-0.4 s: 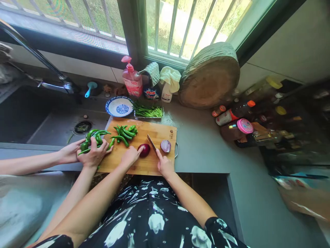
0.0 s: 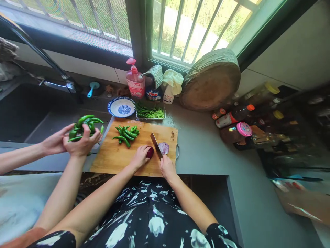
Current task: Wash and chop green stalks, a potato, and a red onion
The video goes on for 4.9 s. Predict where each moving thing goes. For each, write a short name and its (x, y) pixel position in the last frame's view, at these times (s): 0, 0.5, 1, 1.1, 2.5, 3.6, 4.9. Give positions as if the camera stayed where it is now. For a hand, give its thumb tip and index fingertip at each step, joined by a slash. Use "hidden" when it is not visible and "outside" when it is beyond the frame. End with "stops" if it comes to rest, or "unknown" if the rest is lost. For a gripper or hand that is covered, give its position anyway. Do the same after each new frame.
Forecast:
cleaver with red-brown handle: (157, 147) (153, 146) (151, 144) (153, 144) (149, 145) (149, 149) (148, 150)
red onion half: (149, 152) (149, 152) (149, 149) (149, 149) (145, 151) (141, 150) (138, 149)
left hand: (148, 158)/(152, 148) (147, 156)/(153, 150) (146, 156)/(153, 150) (146, 157)/(152, 150) (147, 158)/(150, 151) (145, 157)/(147, 151) (144, 158)/(146, 151)
right hand: (162, 159)/(162, 158) (161, 163)/(158, 151) (158, 163)/(154, 151) (159, 160)/(157, 149) (158, 164)/(155, 150) (155, 166)/(154, 152) (153, 167)/(152, 153)

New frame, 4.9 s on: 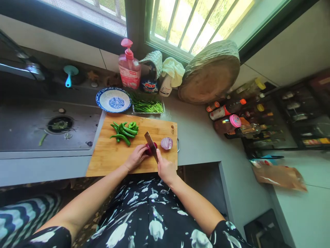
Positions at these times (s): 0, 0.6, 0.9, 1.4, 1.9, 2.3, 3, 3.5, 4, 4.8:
cleaver with red-brown handle: (152, 147) (148, 146) (148, 145) (147, 144) (147, 145) (175, 143) (160, 151) (154, 152) (157, 150) (157, 152)
red onion half: (150, 149) (150, 148) (150, 147) (150, 146) (151, 147) (157, 145) (161, 145) stops
red onion half: (167, 143) (167, 143) (167, 143) (167, 143) (167, 143) (167, 143) (134, 151) (141, 154) (146, 153) (148, 155)
left hand: (148, 155)/(149, 148) (147, 154)/(148, 149) (146, 154)/(147, 150) (146, 154)/(147, 149) (146, 154)/(148, 149) (160, 150)/(158, 140) (133, 150)/(132, 147) (146, 157)/(139, 147) (149, 160)/(146, 147) (150, 158)/(152, 152)
right hand: (160, 163)/(157, 150) (158, 168)/(154, 153) (158, 168)/(154, 153) (157, 165)/(153, 150) (156, 162)/(154, 149) (180, 157)/(181, 146) (170, 162)/(166, 151) (164, 163)/(159, 152) (166, 160)/(162, 151) (166, 160)/(163, 150)

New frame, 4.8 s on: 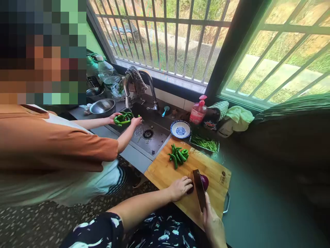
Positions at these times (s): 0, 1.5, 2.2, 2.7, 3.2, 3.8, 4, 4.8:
cleaver with red-brown handle: (200, 191) (198, 186) (194, 180) (194, 182) (191, 177) (191, 178) (191, 180) (192, 176)
red onion half: (189, 187) (192, 187) (192, 186) (191, 186) (189, 185) (189, 185) (189, 186) (193, 180)
right hand: (206, 209)/(206, 193) (206, 212)/(203, 192) (201, 207)/(198, 189) (203, 210)/(199, 190) (197, 207)/(194, 187) (198, 206)/(196, 186) (198, 210)/(196, 189) (198, 201)/(196, 185)

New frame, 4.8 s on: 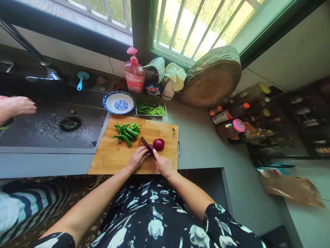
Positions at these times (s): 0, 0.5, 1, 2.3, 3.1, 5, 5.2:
cleaver with red-brown handle: (148, 147) (148, 149) (147, 148) (157, 156) (178, 151) (169, 165) (164, 163)
blue and white patterned bowl: (119, 103) (119, 103) (119, 103) (119, 103) (119, 103) (174, 133) (174, 133)
left hand: (147, 156)/(149, 152) (147, 156)/(148, 152) (146, 156)/(147, 152) (157, 145)/(159, 144) (115, 109)/(113, 112) (166, 132)/(162, 132) (156, 155)/(164, 142)
right hand: (158, 162)/(153, 151) (159, 165)/(154, 152) (159, 167)/(153, 154) (162, 160)/(162, 159) (182, 164)/(181, 165) (168, 170)/(168, 174) (160, 169)/(160, 173)

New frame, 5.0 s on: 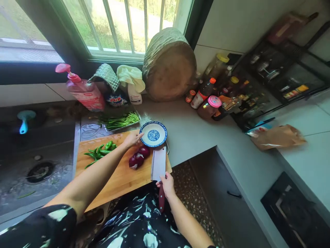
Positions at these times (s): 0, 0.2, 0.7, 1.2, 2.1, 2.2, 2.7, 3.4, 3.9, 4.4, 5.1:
cleaver with red-brown handle: (159, 167) (154, 168) (139, 171) (130, 167) (153, 150) (145, 157) (151, 159) (159, 159) (140, 161) (145, 160) (145, 160)
red onion half: (144, 152) (144, 152) (144, 154) (139, 147) (154, 131) (154, 131) (154, 131) (154, 131) (154, 131) (154, 131) (166, 131)
red onion half: (136, 161) (136, 161) (139, 162) (134, 156) (152, 139) (152, 139) (152, 139) (152, 139) (152, 139) (152, 139) (164, 139)
blue and white patterned bowl: (154, 134) (153, 134) (153, 134) (153, 134) (153, 134) (153, 134) (153, 134) (153, 134) (153, 134) (154, 133) (166, 135)
small red onion piece: hidden hidden hidden hidden (104, 172) (102, 173) (118, 167) (154, 134) (154, 134) (154, 134) hidden
left hand: (144, 137)/(140, 139) (140, 164)/(145, 148) (141, 167)/(146, 152) (136, 159)/(143, 144) (100, 174)/(101, 172) (101, 177)/(98, 174) (116, 165)/(116, 166) (123, 163)/(125, 164) (146, 137)/(149, 136) (151, 134)/(152, 133) (158, 131)/(157, 131)
right hand: (159, 173)/(161, 176) (151, 176)/(153, 179) (137, 174)/(138, 176) (130, 168)/(132, 170) (161, 158)/(162, 163) (157, 162)/(158, 166) (160, 164)/(162, 168) (169, 166)/(168, 168) (151, 168)/(148, 166) (165, 143)/(165, 143) (173, 141)/(172, 139)

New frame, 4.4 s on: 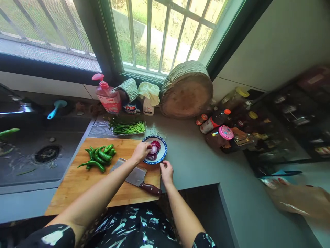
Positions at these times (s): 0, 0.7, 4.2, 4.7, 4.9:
red onion half: (156, 145) (167, 151) hidden hidden hidden
red onion half: (152, 155) (162, 159) hidden hidden hidden
blue and white patterned bowl: (154, 149) (166, 155) hidden hidden hidden
right hand: (161, 164)/(162, 163) (171, 165)/(170, 161) outside outside (157, 208)/(155, 204)

